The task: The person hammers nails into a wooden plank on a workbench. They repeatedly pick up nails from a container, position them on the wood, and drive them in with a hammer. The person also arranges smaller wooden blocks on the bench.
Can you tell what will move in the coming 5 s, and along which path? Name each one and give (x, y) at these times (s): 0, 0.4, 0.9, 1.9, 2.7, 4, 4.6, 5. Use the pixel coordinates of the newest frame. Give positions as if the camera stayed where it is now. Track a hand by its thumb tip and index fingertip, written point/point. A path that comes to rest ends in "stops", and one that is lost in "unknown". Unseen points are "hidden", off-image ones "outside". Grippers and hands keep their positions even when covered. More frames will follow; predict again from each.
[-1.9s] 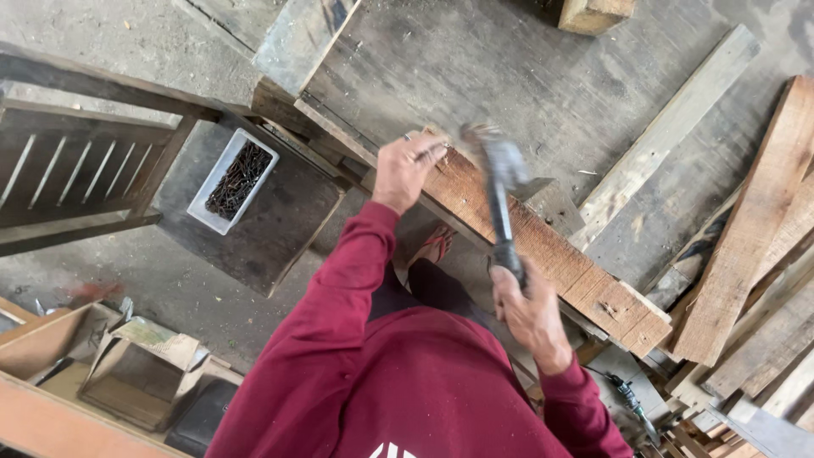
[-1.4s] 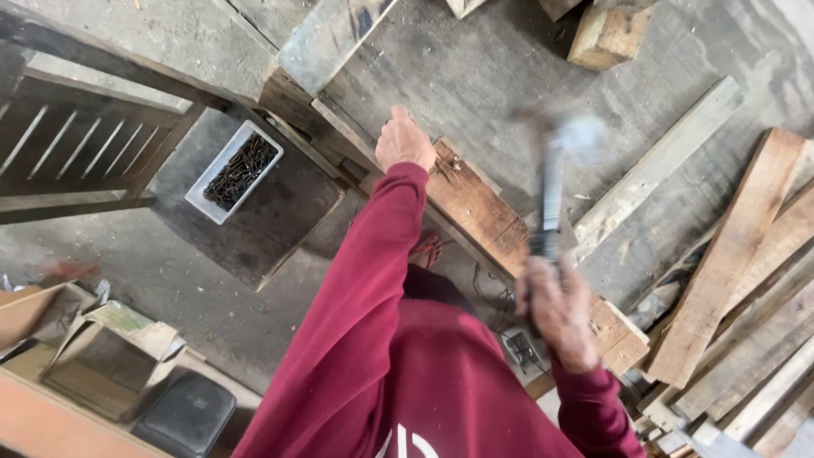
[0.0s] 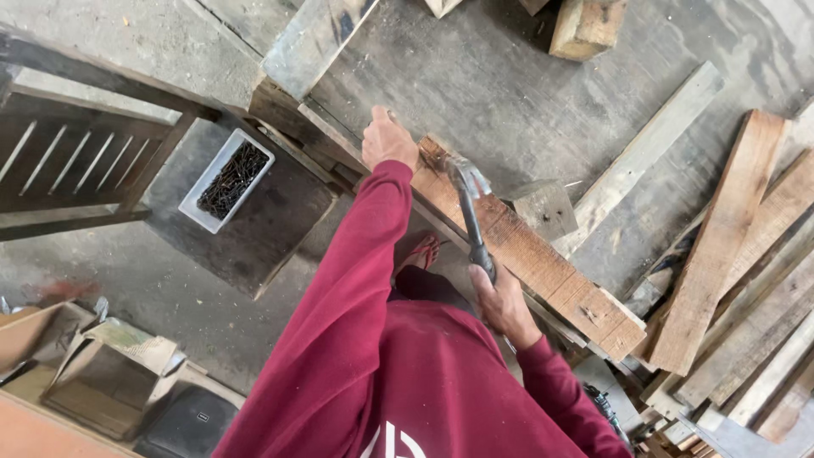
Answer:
claw hammer: (472, 219) (467, 243) (611, 236) (616, 304) stops
reddish-brown wooden plank: (524, 252) (524, 252) (525, 258) (506, 274) (505, 274) (505, 278) (512, 274) (508, 279)
grey square wooden block: (544, 209) (544, 209) (544, 209) (528, 227) (523, 252) (514, 251) hidden hidden
left hand: (393, 117)/(389, 123) (394, 101)/(383, 112) (512, 218)/(506, 214) (437, 249)/(425, 263) (438, 231)/(426, 247) (500, 215)/(495, 211) (502, 218)/(500, 216) (502, 219)/(500, 216)
right hand: (478, 276)/(477, 279) (488, 290)/(487, 294) (623, 281)/(644, 286) (514, 247)/(558, 236) (490, 290)/(517, 259) (466, 287)/(516, 268) (392, 252)/(426, 242) (416, 224)/(435, 220)

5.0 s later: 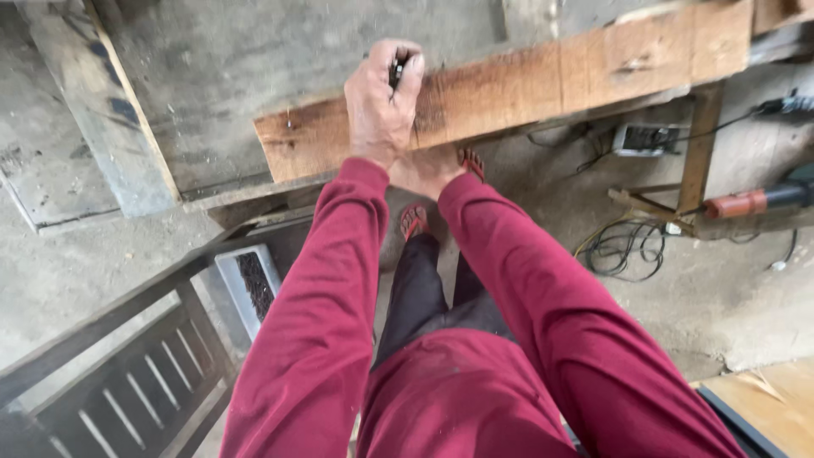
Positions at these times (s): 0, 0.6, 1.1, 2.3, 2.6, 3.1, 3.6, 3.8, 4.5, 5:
reddish-brown wooden plank: (509, 92) (501, 77) (497, 87) (508, 89) (496, 94) (497, 92) (514, 80) (509, 82) (503, 83) (492, 78)
grey square wooden block: hidden (484, 38) (486, 46) (487, 49) (480, 50) (474, 51) (476, 43) stops
handful of nails: (397, 71) hidden hidden hidden hidden hidden (362, 54) (356, 55) (359, 49) hidden
left hand: (417, 52)/(414, 52) (494, 148)/(459, 32) (483, 129)/(458, 39) (487, 137)/(468, 41) (479, 139)/(464, 44) (481, 117)/(442, 39) (379, 45)/(375, 37) (375, 42)/(372, 34) (374, 40)/(377, 28) (481, 142)/(461, 42)
right hand: (376, 156)/(389, 130) (494, 145)/(525, 80) (479, 133)/(508, 64) (478, 135)/(498, 76) (484, 132)/(508, 68) (493, 139)/(523, 85) (386, 181)/(396, 132) (365, 155)/(383, 99) (377, 164)/(391, 116) (492, 138)/(535, 79)

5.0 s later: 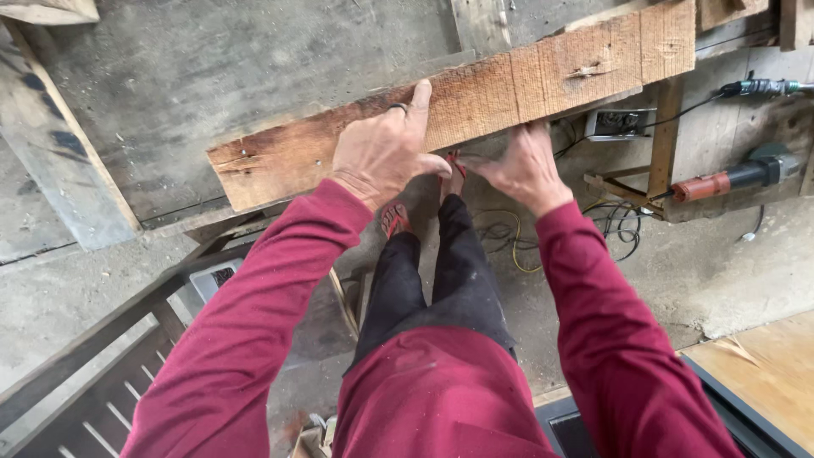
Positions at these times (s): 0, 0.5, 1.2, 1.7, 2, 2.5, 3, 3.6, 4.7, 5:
reddish-brown wooden plank: (458, 102) (460, 111) (461, 111) (464, 108) (472, 114) (458, 106) (457, 111) (463, 105) (449, 108) (454, 105)
handful of nails: hidden hidden hidden hidden (398, 123) (356, 101) (347, 90) (351, 91) (329, 88) (326, 85)
left hand: (447, 174)/(418, 78) (453, 152)/(423, 70) (452, 153)/(421, 71) (451, 152)/(423, 70) (439, 116)/(416, 78) (377, 89)/(374, 73) (357, 82)/(354, 60) (375, 80)/(373, 71) (355, 80)/(352, 83) (352, 73)/(347, 71)
right hand: (461, 162)/(500, 102) (444, 148)/(456, 76) (444, 151)/(465, 67) (446, 151)/(466, 67) (461, 172)/(482, 110) (458, 156)/(490, 116) (456, 163)/(483, 92) (354, 229)/(359, 180) (343, 192)/(356, 164) (349, 205)/(364, 193)

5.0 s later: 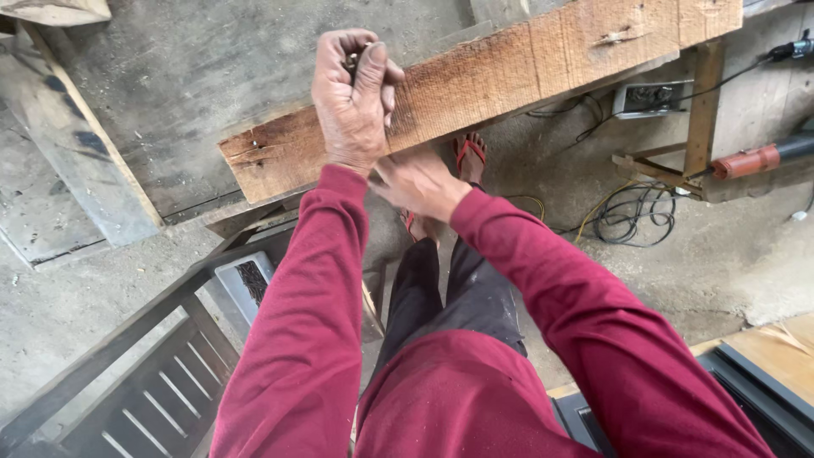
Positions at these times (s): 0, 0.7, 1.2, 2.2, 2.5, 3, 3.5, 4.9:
claw hammer: hidden hidden outside (614, 75) (563, 93) (717, 39) outside (558, 91)
reddish-brown wooden plank: (483, 76) (456, 64) stops
handful of nails: (352, 61) hidden hidden (472, 41) (459, 38) (438, 34) (406, 30) (382, 30)
left hand: (379, 47)/(373, 47) (382, 169)/(393, 185) (441, 112)/(442, 115) (494, 39)/(489, 29) (491, 41)/(488, 33) (449, 27)/outside (411, 11)/(408, 3) (388, 13)/(400, 15)
right hand: (374, 189)/(389, 177) (469, 267)/(464, 245) (586, 8)/outside (606, 172)/(595, 167) (583, 175)/(583, 167) (648, 170)/(622, 169) outside (573, 163)/(573, 168)

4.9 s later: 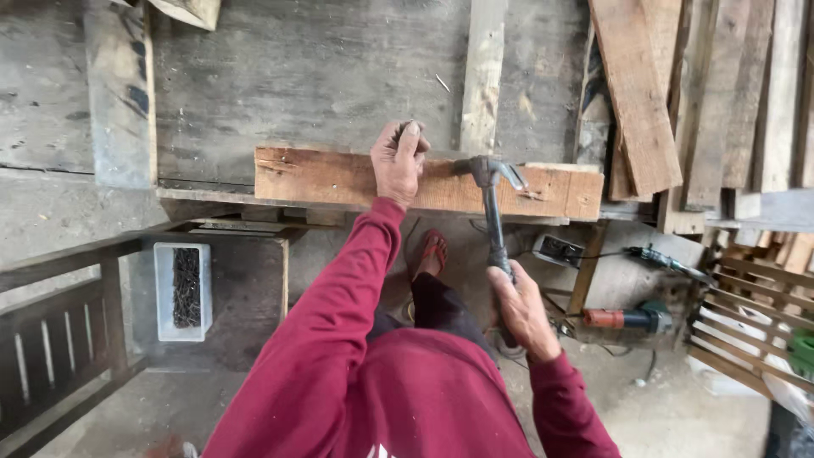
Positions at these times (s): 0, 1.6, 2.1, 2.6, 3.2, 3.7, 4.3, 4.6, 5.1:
claw hammer: (493, 223) (594, 264) (622, 243) (603, 219) (463, 240) (516, 88) (463, 154) stops
reddish-brown wooden plank: (430, 182) (430, 182) (430, 182) (430, 182) (430, 182) (430, 182) (436, 202) (368, 305) (213, 324)
handful of nails: (399, 135) hidden (374, 136) (376, 125) (391, 125) (380, 145) hidden hidden hidden
left hand: (408, 127)/(415, 131) (424, 156)/(427, 137) (382, 121)/(382, 123) (379, 121)/(377, 106) (392, 116)/(395, 109) (389, 132)/(390, 136) (389, 243)/(399, 242) (321, 351)/(331, 341) (168, 346)/(184, 342)
right hand: (491, 271)/(491, 275) (542, 325)/(516, 309) (568, 321)/(538, 287) (555, 286)/(526, 284) (463, 272)/(462, 280) (533, 145)/(550, 126) (498, 184)/(503, 178) (447, 284)/(452, 269) (255, 307)/(266, 298)

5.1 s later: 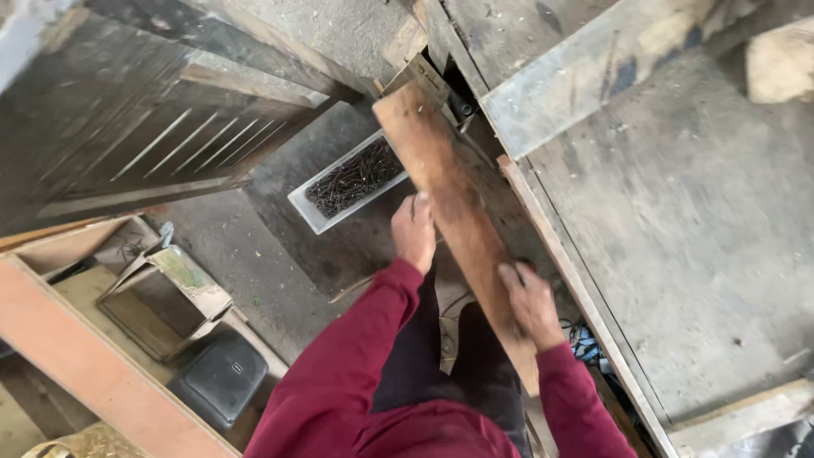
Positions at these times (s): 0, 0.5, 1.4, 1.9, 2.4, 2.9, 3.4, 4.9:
reddish-brown wooden plank: (464, 229) (472, 152) hidden hidden hidden hidden hidden hidden
brown wooden block: outside outside outside outside (631, 237) (673, 285) (711, 253) outside
yellowish wooden block: outside outside outside outside outside outside outside (750, 234)
left hand: (424, 195)/(431, 208) (458, 162)/(452, 163) (518, 206)/(535, 224) (697, 122)/(664, 143) (701, 148)/(685, 148) outside outside (795, 329)/outside
right hand: (505, 270)/(510, 268) (517, 204)/(531, 197) (532, 282)/(533, 254) outside (751, 334)/outside (761, 372)/outside (785, 332)/outside outside

